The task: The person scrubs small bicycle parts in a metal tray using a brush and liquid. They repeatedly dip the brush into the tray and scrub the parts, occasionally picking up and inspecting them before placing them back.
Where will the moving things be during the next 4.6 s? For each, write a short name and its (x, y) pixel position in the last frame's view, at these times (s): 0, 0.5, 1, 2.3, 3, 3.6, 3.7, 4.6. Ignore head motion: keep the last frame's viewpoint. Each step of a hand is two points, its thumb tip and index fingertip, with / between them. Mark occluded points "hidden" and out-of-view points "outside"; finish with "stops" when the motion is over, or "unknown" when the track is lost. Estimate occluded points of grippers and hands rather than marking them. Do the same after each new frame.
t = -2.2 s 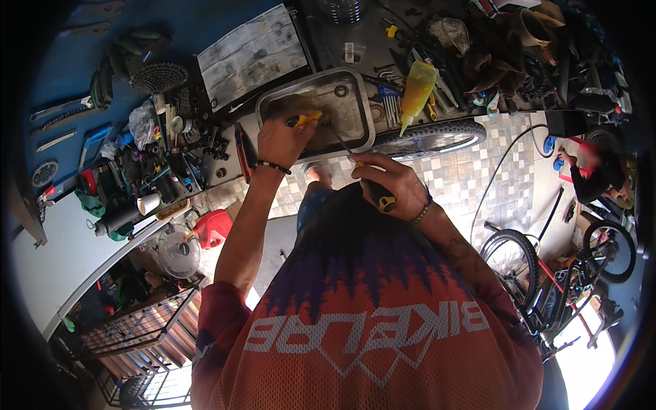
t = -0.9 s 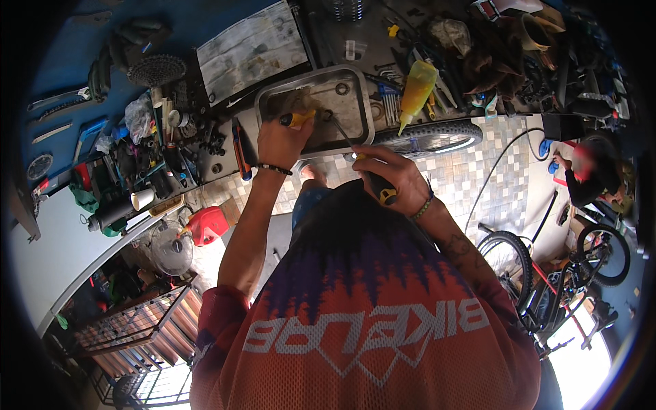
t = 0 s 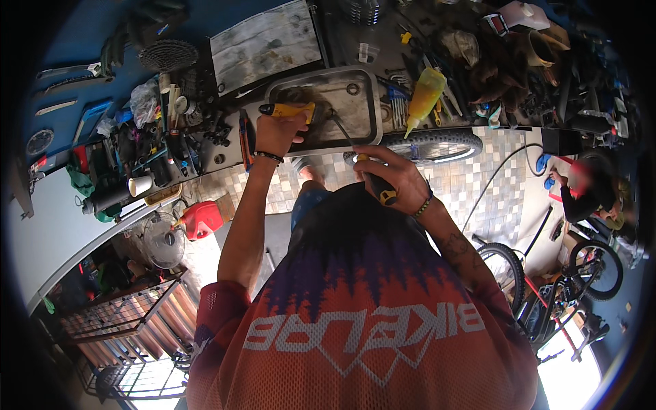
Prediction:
yellow-handled paintbrush: (295, 111) (291, 105) (312, 108) (320, 113) (313, 114) (316, 114) (316, 109) (314, 105)
black and yellow screwdriver: (365, 163) (361, 156) (365, 162) (356, 170) (351, 176) (355, 172) (352, 170) (368, 158)
left hand: (305, 112)/(305, 109) (303, 107)/(301, 107) (319, 114)/(313, 105) (328, 115)/(325, 106) (326, 121)/(323, 111) (323, 117)/(319, 106) (323, 114)/(319, 105) (325, 110)/(313, 108)
right hand: (369, 180)/(359, 169) (363, 175)/(355, 162) (369, 185)/(359, 168) (359, 190)/(350, 175) (355, 205)/(342, 180) (356, 191)/(348, 176) (355, 191)/(347, 177) (383, 185)/(364, 163)

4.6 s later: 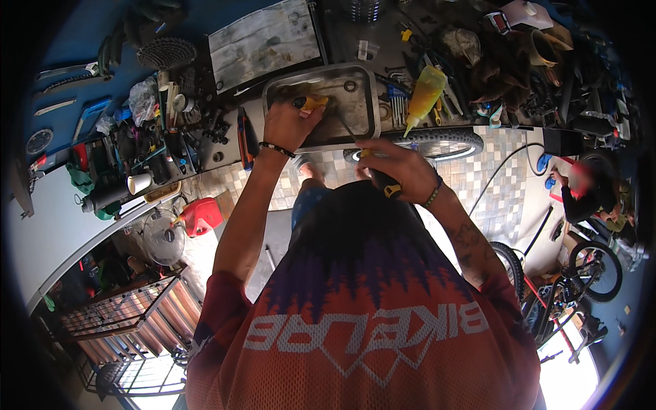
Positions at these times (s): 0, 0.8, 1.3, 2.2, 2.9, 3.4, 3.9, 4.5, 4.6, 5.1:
yellow-handled paintbrush: (313, 104) (320, 109) (314, 112) (298, 101) (289, 108) (284, 105) (263, 115) (258, 144) (262, 144) (275, 140)
black and yellow screwdriver: (367, 157) (343, 169) (337, 172) (357, 159) (362, 158) (367, 159) (347, 147) (291, 106) (279, 101) (250, 100)
small metal bearing: hidden hidden hidden (330, 102) (327, 99) (325, 97) hidden hidden hidden (219, 86)
left hand: (324, 108)/(312, 106) (324, 114)/(323, 104) (321, 119)/(328, 106) (310, 104)/(309, 97) (301, 107)/(301, 100) (297, 102)/(298, 97) (269, 111)/(271, 102) (264, 140)/(266, 133) (268, 140)/(270, 133) (277, 138)/(280, 131)
right hand: (381, 185)/(362, 163) (342, 196)/(334, 174) (339, 201)/(326, 175) (362, 188)/(351, 167) (363, 173)/(356, 166) (364, 172)/(360, 166) (349, 160)/(342, 156) (297, 119)/(289, 114) (286, 113)/(277, 108) (251, 107)/(241, 103)

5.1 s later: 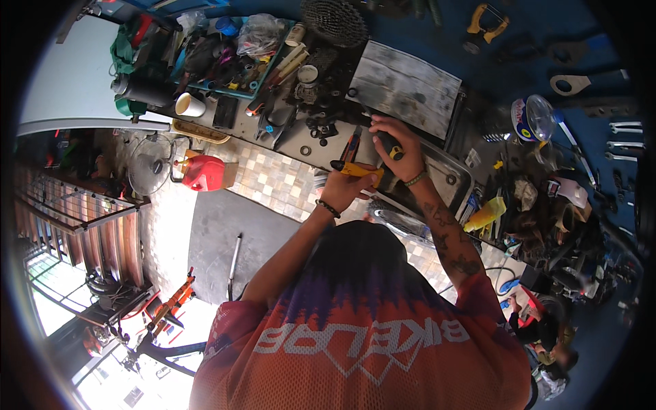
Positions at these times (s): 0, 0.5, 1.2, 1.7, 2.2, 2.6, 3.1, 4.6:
yellow-handled paintbrush: (365, 173) (377, 165) (427, 161) (408, 154) (410, 155) (404, 155) (403, 158) (350, 165)
black and yellow screwdriver: (381, 133) (454, 219) (456, 233) (455, 235) (450, 231) (448, 229) (452, 222) (399, 111)
left hand: (372, 175)/(371, 168) (391, 171)/(388, 163) (442, 174)/(438, 164) (423, 166)/(414, 163) (425, 166)/(420, 164) (419, 166)/(419, 158) (421, 170)/(421, 158) (359, 170)/(358, 156)
right hand: (377, 138)/(373, 129) (447, 229)/(453, 215) (449, 240)/(455, 231) (448, 242)/(451, 233) (444, 241)/(445, 233) (443, 239)/(443, 232) (445, 233)/(448, 225) (397, 111)/(396, 106)

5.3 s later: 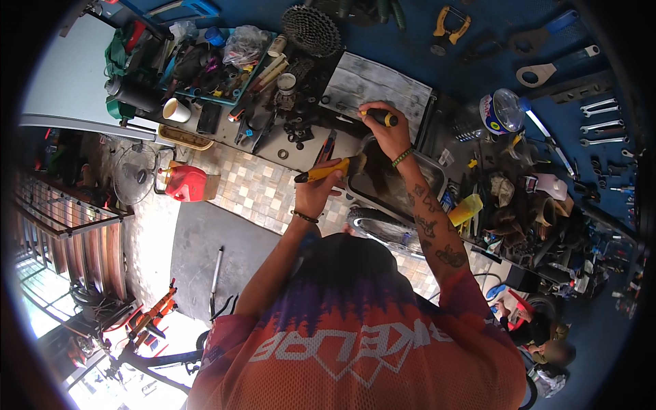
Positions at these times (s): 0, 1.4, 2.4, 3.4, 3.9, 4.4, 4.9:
yellow-handled paintbrush: (330, 170) (353, 180) (361, 187) stops
black and yellow screwdriver: (366, 113) (435, 218) hidden hidden hidden hidden hidden
orange and black utility knife: (326, 150) (326, 150) (326, 150) (332, 159) (335, 165) (380, 233) (382, 235)
small dark bearing: (283, 154) (283, 154) hidden (399, 214) (407, 210) (397, 209) (400, 214)
left hand: (339, 172)/(338, 160) (329, 186)/(326, 175) (282, 149)/(282, 140) (335, 155)/(332, 141) (339, 179)/(329, 146) (384, 243)/(386, 217) (382, 243)/(390, 219)
right hand: (364, 117)/(362, 110) (424, 236)/(431, 216) (438, 232)/(454, 215) (400, 229)/(408, 213) (405, 224)/(413, 206) (409, 226)/(410, 202) (418, 228)/(415, 204)

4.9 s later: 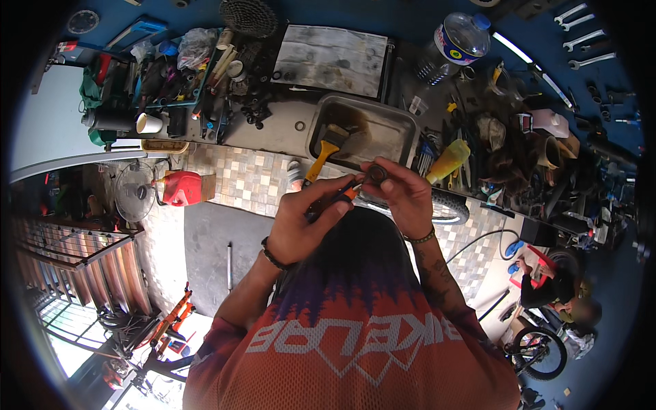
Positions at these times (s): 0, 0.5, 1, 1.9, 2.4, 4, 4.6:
orange and black utility knife: (336, 197) (341, 198) (368, 169) (378, 178) (375, 180) (340, 137) (267, 176)
small dark bearing: (376, 174) (374, 177) (391, 159) (403, 160) (402, 159) (400, 134) (362, 129)
left hand: (341, 207)/(346, 179) (351, 208)/(350, 179) (370, 177)/(370, 155) (387, 186)/(390, 161) (386, 187)/(387, 161) (348, 144)/(343, 124) (274, 180)/(263, 163)
right hand: (382, 184)/(375, 158) (381, 186)/(378, 164) (393, 166)/(400, 156) (420, 169)/(415, 148) (421, 170)/(414, 148) (401, 143)/(404, 128) (362, 116)/(354, 105)

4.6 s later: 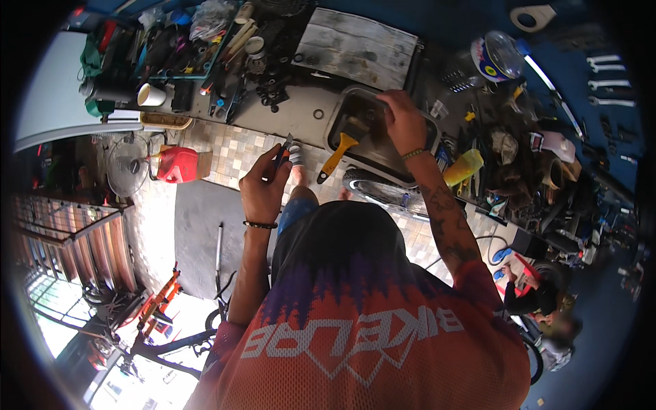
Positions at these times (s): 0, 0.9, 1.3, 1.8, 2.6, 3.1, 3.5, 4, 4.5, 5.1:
orange and black utility knife: (279, 159) (278, 143) (302, 144) (316, 150) (393, 146) (385, 168) (378, 166) (384, 168) (376, 169) (384, 175)
small dark bearing: (384, 122) (305, 105) (333, 111) (349, 124) (431, 152) (414, 153) (410, 158) (406, 156) (408, 161) (402, 163)
left hand: (287, 164)/(277, 146) (288, 143)/(278, 122) (313, 148)/(306, 121) (327, 157)/(322, 132) (395, 153)/(393, 136) (395, 178)/(396, 154) (384, 177)/(389, 157) (390, 178)/(392, 155) (381, 177)/(390, 157) (386, 181)/(390, 158)
right hand: (383, 109)/(377, 97) (315, 109)/(301, 95) (345, 113)/(328, 96) (360, 130)/(347, 109) (432, 152)/(434, 150) (426, 160)/(417, 142) (420, 164)/(411, 147) (415, 164)/(410, 149) (419, 168)/(410, 150) (412, 168)/(408, 155)

